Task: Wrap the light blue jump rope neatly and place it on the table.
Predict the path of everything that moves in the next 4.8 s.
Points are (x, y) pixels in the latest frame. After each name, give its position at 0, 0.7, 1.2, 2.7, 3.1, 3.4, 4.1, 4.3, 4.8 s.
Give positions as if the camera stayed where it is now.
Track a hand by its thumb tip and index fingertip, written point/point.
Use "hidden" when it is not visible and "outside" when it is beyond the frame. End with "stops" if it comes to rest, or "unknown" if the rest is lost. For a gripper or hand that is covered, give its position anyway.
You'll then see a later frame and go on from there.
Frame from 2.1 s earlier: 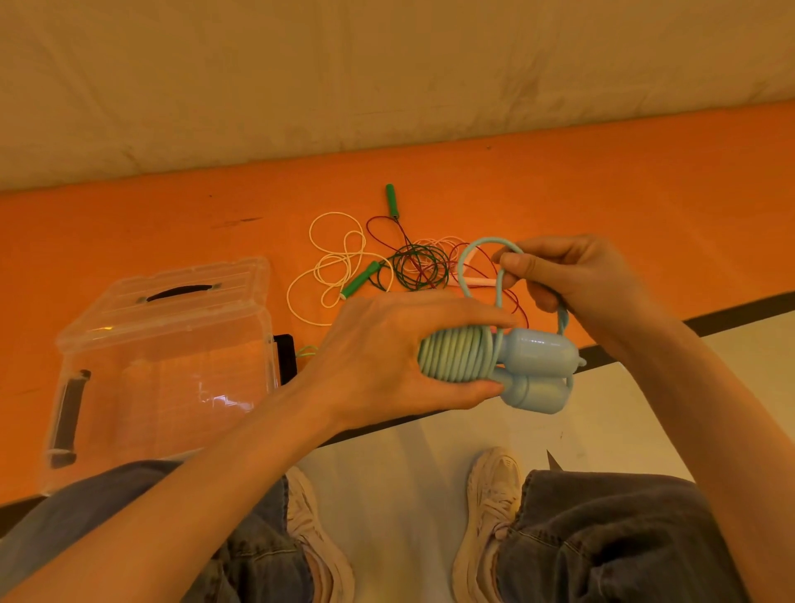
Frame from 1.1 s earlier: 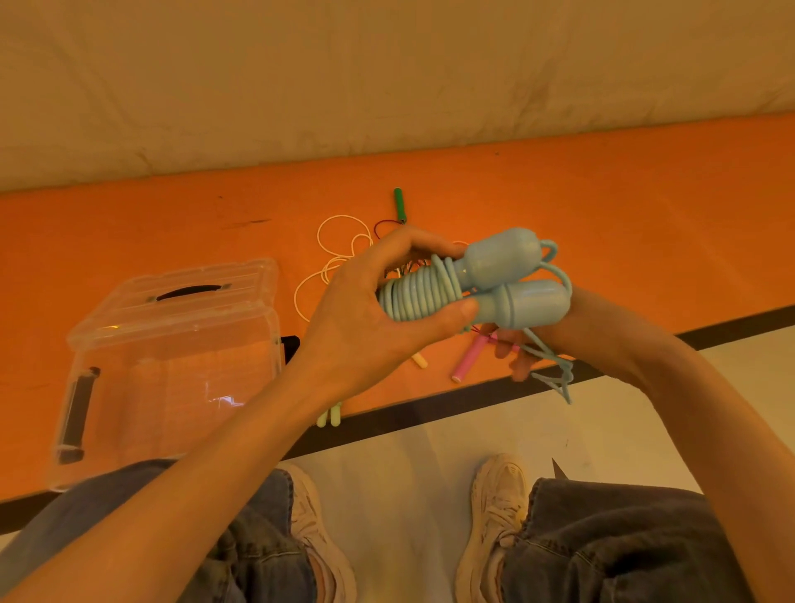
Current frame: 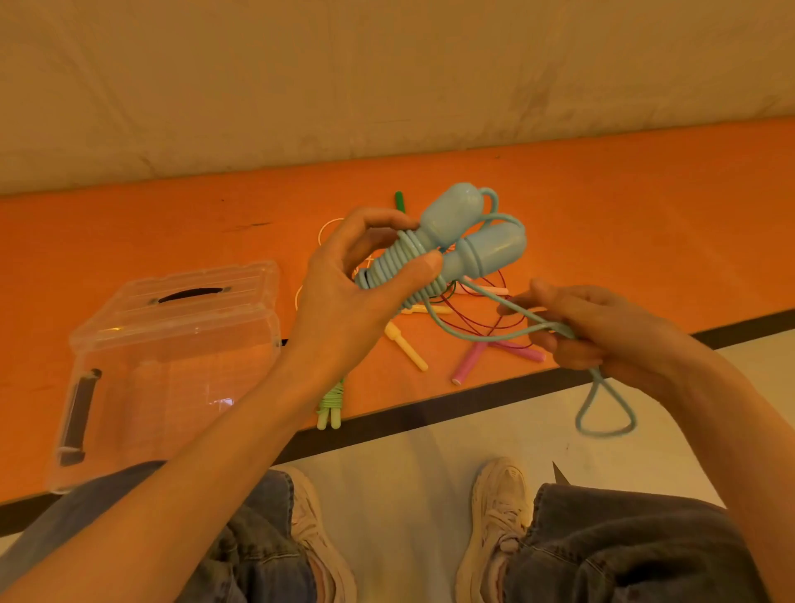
light blue jump rope: (425, 259) (433, 265) (469, 301) (444, 302) (436, 306) (459, 354) (489, 368) (479, 328) (406, 257)
left hand: (435, 256)/(418, 226) (447, 271)/(429, 238) (486, 306)/(471, 271) (448, 336)/(436, 265) (464, 329)/(438, 274) (486, 374)/(465, 322) (506, 410)/(499, 314) (504, 363)/(484, 285) (449, 269)/(397, 226)
right hand: (521, 289)/(496, 316) (552, 373)/(541, 375) (477, 329)/(470, 295) (449, 332)/(453, 356) (480, 341)/(462, 337) (511, 300)/(494, 283) (489, 294)/(478, 287) (499, 293)/(485, 287) (460, 312)/(440, 305)

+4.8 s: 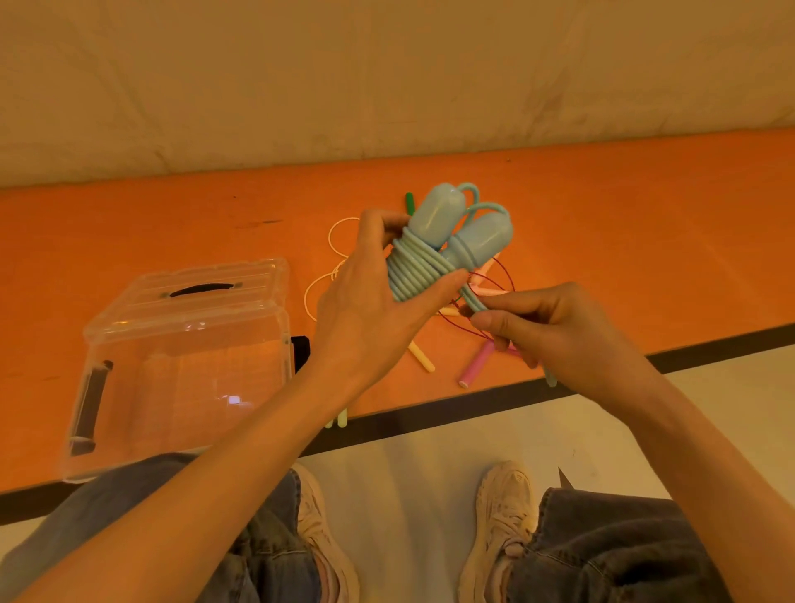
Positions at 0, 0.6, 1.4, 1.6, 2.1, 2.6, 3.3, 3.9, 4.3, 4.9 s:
light blue jump rope: (427, 259) (456, 277) (470, 306) (472, 313) (463, 330) (471, 303) (443, 267) (432, 240) (438, 242) (426, 255)
left hand: (470, 271)/(418, 228) (487, 307)/(442, 244) (512, 325)/(464, 290) (518, 345)/(458, 294) (504, 362)/(468, 304) (501, 320)/(471, 302) (504, 299)/(433, 252) (490, 268)/(430, 204) (491, 265)/(436, 204) (424, 207)/(460, 245)
right hand: (479, 314)/(458, 306) (489, 315)/(475, 333) (521, 284)/(518, 252) (481, 345)/(467, 265) (473, 352)/(477, 325) (614, 236)/(574, 233) (536, 258)/(526, 234) (565, 241)/(518, 241) (563, 242)/(518, 248) (550, 253)/(509, 263)

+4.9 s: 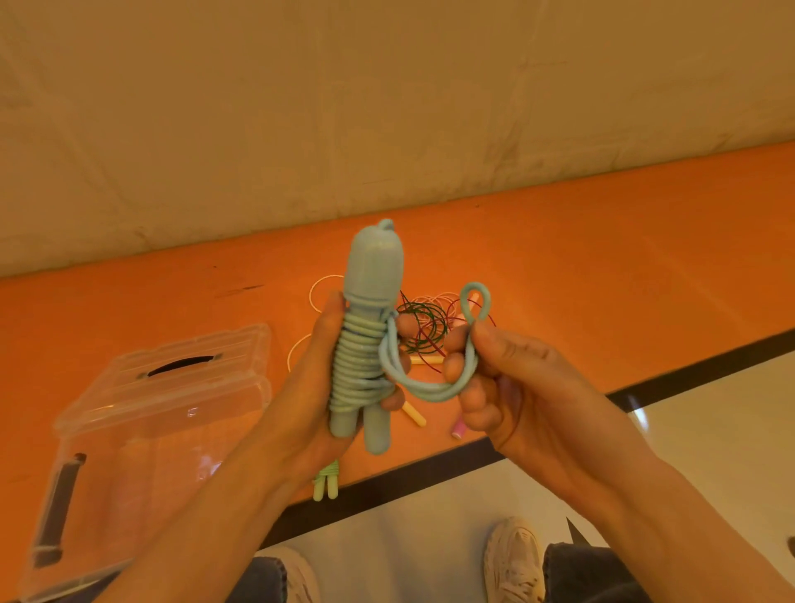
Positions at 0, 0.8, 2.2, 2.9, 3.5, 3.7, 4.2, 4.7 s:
light blue jump rope: (368, 341) (371, 358) (416, 388) (428, 384) (431, 377) (428, 386) (434, 390) (429, 386)
left hand: (361, 295)/(409, 319) (389, 316)/(456, 341) (408, 338)/(471, 384) (431, 343)/(448, 365) (473, 411)/(451, 335) (480, 431)/(454, 339) (476, 437)/(458, 346) (467, 430)/(444, 346)
right hand: (482, 332)/(442, 348) (485, 327)/(463, 285) (498, 354)/(450, 336) (474, 338)/(487, 347) (490, 351)/(482, 355) (513, 371)/(481, 360) (536, 309)/(531, 294) (544, 295)/(541, 246)

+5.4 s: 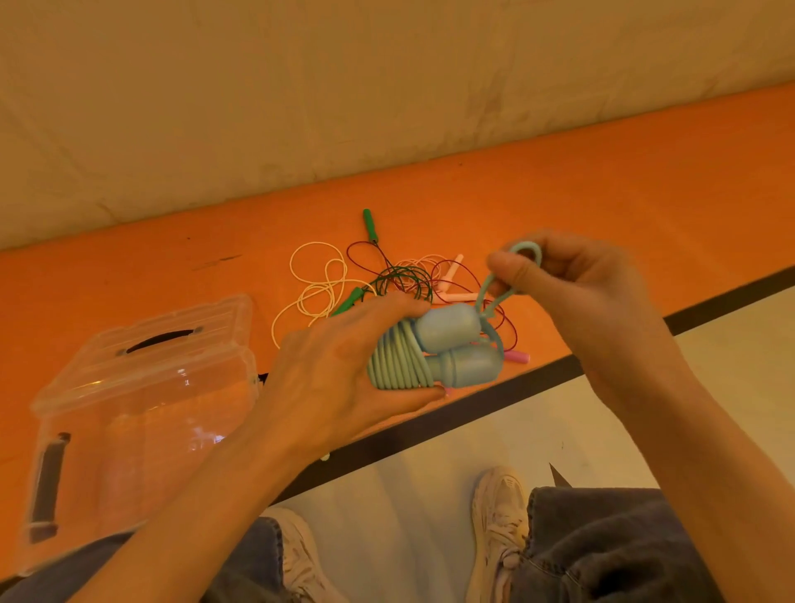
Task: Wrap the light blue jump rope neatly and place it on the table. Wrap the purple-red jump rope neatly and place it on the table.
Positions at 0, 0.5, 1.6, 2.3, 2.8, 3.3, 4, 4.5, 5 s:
light blue jump rope: (417, 354) (426, 358) (417, 348) (405, 325) (387, 328) (364, 363) (360, 400) (335, 403) (330, 403)
left hand: (450, 395)/(436, 318) (467, 409)/(444, 321) (462, 391)/(424, 325) (436, 357)/(412, 289) (410, 356)/(393, 279) (372, 374)/(358, 343) (361, 417)/(350, 396) (355, 426)/(332, 405) (356, 429)/(335, 407)
right hand: (489, 258)/(487, 273) (570, 191)/(558, 209) (517, 232)/(513, 240) (433, 299)/(428, 270) (410, 272)/(415, 246) (376, 337)/(387, 322) (368, 408)/(368, 398) (348, 414)/(347, 406) (341, 415)/(341, 408)

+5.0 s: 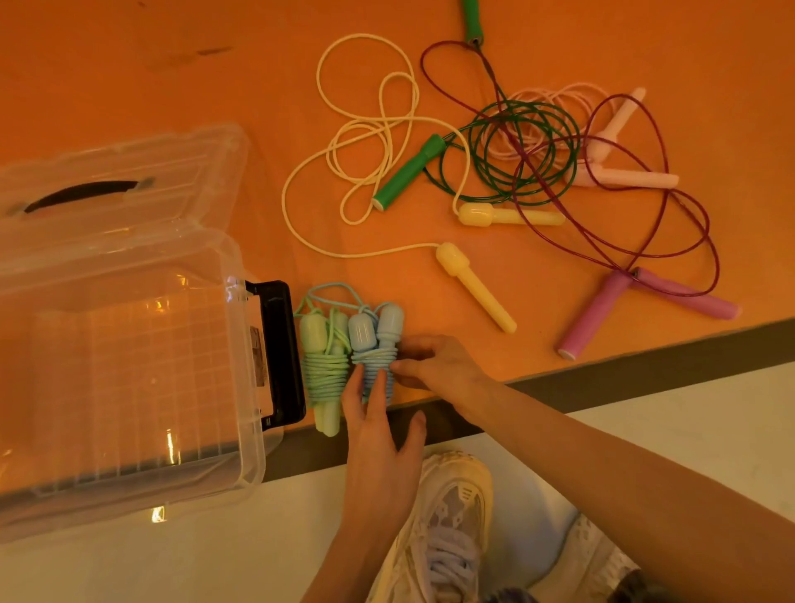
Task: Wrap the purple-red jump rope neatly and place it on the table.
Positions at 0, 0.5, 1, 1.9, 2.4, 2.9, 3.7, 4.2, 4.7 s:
purple-red jump rope: (627, 275) (627, 275) (632, 278) (554, 342) (563, 365) (603, 375) (583, 369) (576, 403) outside
left hand: (417, 408)/(382, 361) (447, 401)/(421, 346) (498, 388)/(483, 329) (540, 376)/(551, 364) (560, 401)/(553, 360) (622, 407)/(596, 352) (591, 385)/(586, 376) (617, 485)/(584, 375) unknown
right hand: (390, 366)/(389, 350) (407, 376)/(408, 357) (584, 304)/(619, 302) (516, 444)/(506, 411) (619, 265)/(596, 276) outside/(713, 246) (591, 367)/(572, 334) (591, 372)/(634, 283) outside

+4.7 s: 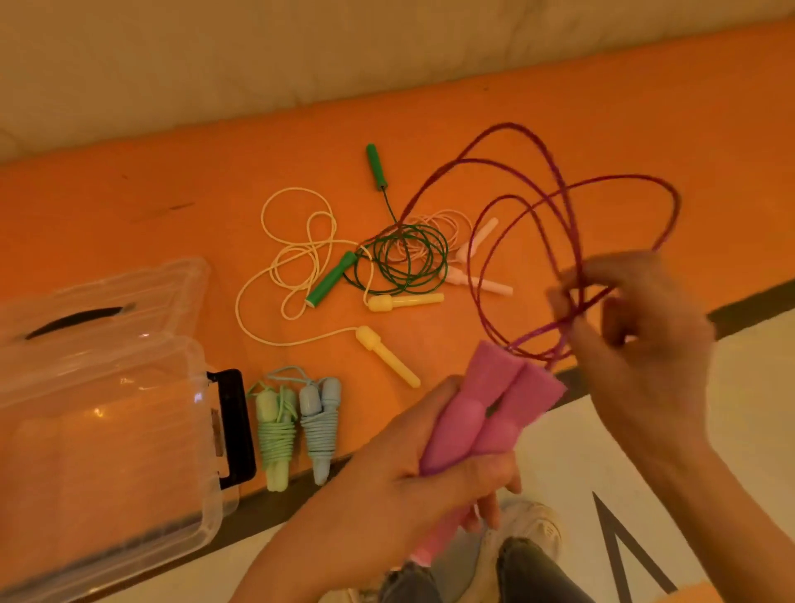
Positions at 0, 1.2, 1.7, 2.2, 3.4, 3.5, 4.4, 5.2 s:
purple-red jump rope: (499, 395) (368, 599) (376, 485) (384, 437) (495, 543) (497, 565) (540, 440) (488, 417)
left hand: (507, 457)/(511, 395) outside/(439, 539) unknown
right hand: (548, 302)/(554, 300) (557, 458)/(511, 497) (519, 503)/(517, 489) outside (626, 497)/(552, 337) (626, 478)/(569, 397) (648, 361)/(641, 354) (632, 413)/(606, 353)

